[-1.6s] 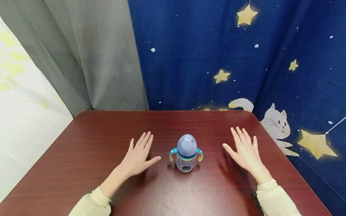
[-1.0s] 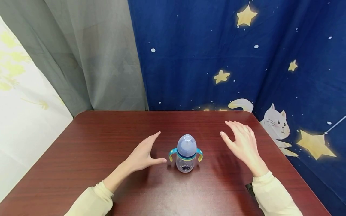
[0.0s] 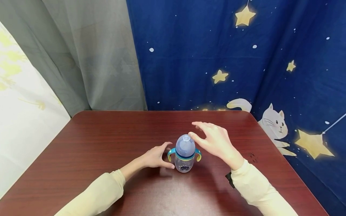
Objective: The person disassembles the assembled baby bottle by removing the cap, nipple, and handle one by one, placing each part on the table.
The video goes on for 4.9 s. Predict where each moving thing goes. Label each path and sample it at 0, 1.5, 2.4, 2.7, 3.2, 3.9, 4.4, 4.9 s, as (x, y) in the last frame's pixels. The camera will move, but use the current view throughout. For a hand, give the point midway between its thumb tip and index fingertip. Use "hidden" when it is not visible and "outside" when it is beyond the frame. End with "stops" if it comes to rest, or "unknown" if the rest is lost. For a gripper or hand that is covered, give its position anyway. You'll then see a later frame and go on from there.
clear baby bottle with turquoise handles: (184, 164) (182, 160) (173, 156) (171, 159) (171, 165) stops
translucent domed bottle cap: (185, 145) (186, 141) (191, 138) (193, 143) (196, 156) (199, 157) stops
nipple with dark blue screw ring: (185, 153) (184, 149) (184, 145) (186, 148) (187, 158) stops
left hand: (171, 155) (176, 157) (173, 153) (173, 157) (172, 164) stops
right hand: (188, 129) (178, 139) (185, 136) (186, 142) (186, 158) (190, 159) stops

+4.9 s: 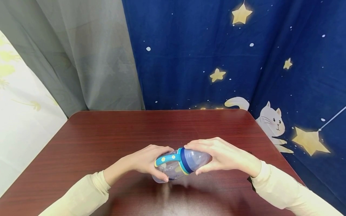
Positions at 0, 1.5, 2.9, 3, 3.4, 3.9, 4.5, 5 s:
clear baby bottle with turquoise handles: (169, 168) (161, 171) (153, 157) stops
translucent domed bottle cap: (197, 158) (207, 155) (253, 123) (257, 122) (259, 121) (254, 124) (252, 127) (250, 130)
nipple with dark blue screw ring: (187, 160) (184, 164) (173, 150) stops
left hand: (169, 167) (161, 170) (152, 159) unknown
right hand: (188, 162) (201, 158) (243, 127) (246, 125) (248, 124) (245, 125) (244, 128) (241, 131)

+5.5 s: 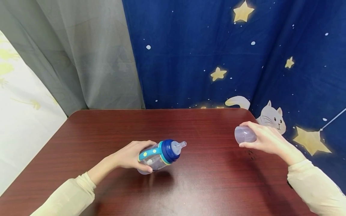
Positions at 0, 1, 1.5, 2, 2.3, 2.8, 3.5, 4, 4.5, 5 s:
translucent domed bottle cap: (245, 135) (239, 146) (237, 149) (236, 151) (236, 153) stops
right hand: (238, 136) (233, 147) (232, 151) (231, 153) (231, 155) (231, 154) (231, 150) (228, 136) (220, 127) (204, 128)

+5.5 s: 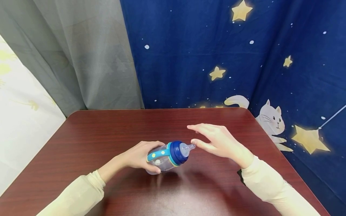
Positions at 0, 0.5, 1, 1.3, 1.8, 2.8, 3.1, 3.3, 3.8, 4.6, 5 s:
right hand: (187, 136) (173, 151) (175, 154) (176, 156) (177, 156) (178, 154) (178, 156) (178, 157) (179, 159) (180, 151) (179, 153)

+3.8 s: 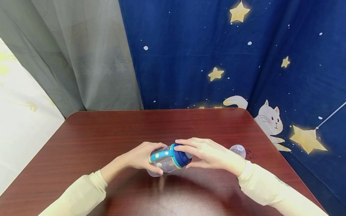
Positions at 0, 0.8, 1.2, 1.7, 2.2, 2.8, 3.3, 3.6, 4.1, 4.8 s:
right hand: (178, 159) (179, 151) (178, 153) (178, 156) (178, 158) (179, 160) (179, 157) (179, 155) (179, 156) (180, 159)

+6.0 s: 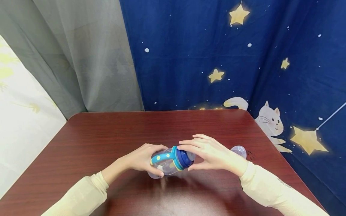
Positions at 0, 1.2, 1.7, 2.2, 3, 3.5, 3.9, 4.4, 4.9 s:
right hand: (181, 160) (179, 156) (180, 156) (181, 160) (182, 160) (179, 147) (178, 151) (178, 155) (178, 157)

